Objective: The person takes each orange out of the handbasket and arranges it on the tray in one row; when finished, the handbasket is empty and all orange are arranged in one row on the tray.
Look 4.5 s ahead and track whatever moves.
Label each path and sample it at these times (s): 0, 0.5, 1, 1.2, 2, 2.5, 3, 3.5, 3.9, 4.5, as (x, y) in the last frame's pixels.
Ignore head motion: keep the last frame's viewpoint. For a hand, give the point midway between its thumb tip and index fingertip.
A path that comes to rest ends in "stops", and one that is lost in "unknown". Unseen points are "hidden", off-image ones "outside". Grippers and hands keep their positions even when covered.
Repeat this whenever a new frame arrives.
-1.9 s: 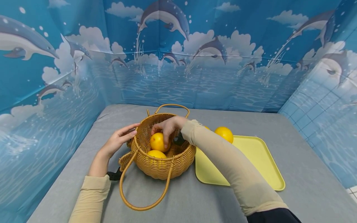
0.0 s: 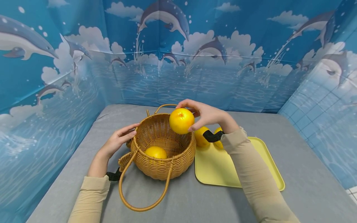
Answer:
orange: (182, 121) (208, 124) (228, 127) (234, 130) (244, 129) (247, 133) (245, 137) (244, 139) (241, 138) (241, 138)
right hand: (188, 119) (215, 121) (234, 124) (240, 126) (254, 122) (255, 125) (252, 129) (250, 131) stops

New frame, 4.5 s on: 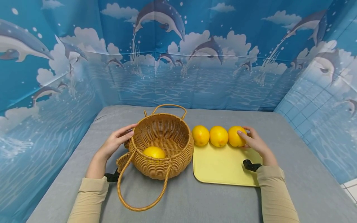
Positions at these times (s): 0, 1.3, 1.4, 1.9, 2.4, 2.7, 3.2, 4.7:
right hand: (246, 130) (244, 134) (244, 134) (245, 134) (245, 134) (244, 134) (245, 134) (203, 102)

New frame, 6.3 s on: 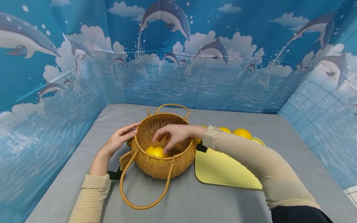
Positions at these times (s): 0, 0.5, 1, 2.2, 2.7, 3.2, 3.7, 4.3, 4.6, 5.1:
orange: (156, 152) (156, 152) (157, 152) (158, 150) (159, 150) (161, 150) (164, 150) (162, 145) (166, 139) (184, 127)
right hand: (163, 148) (163, 152) (163, 151) (165, 147) (165, 148) (166, 150) (169, 151) (167, 145) (171, 140) (189, 128)

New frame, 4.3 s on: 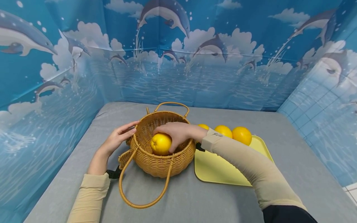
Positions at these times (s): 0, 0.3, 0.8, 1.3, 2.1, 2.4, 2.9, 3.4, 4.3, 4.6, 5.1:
orange: (161, 144) (165, 137) (183, 126) (223, 128) (263, 129) (266, 129) (266, 133) (264, 137) (262, 139) stops
right hand: (167, 144) (170, 138) (188, 126) (228, 127) (269, 128) (272, 129) (273, 131) (274, 131) (269, 131) stops

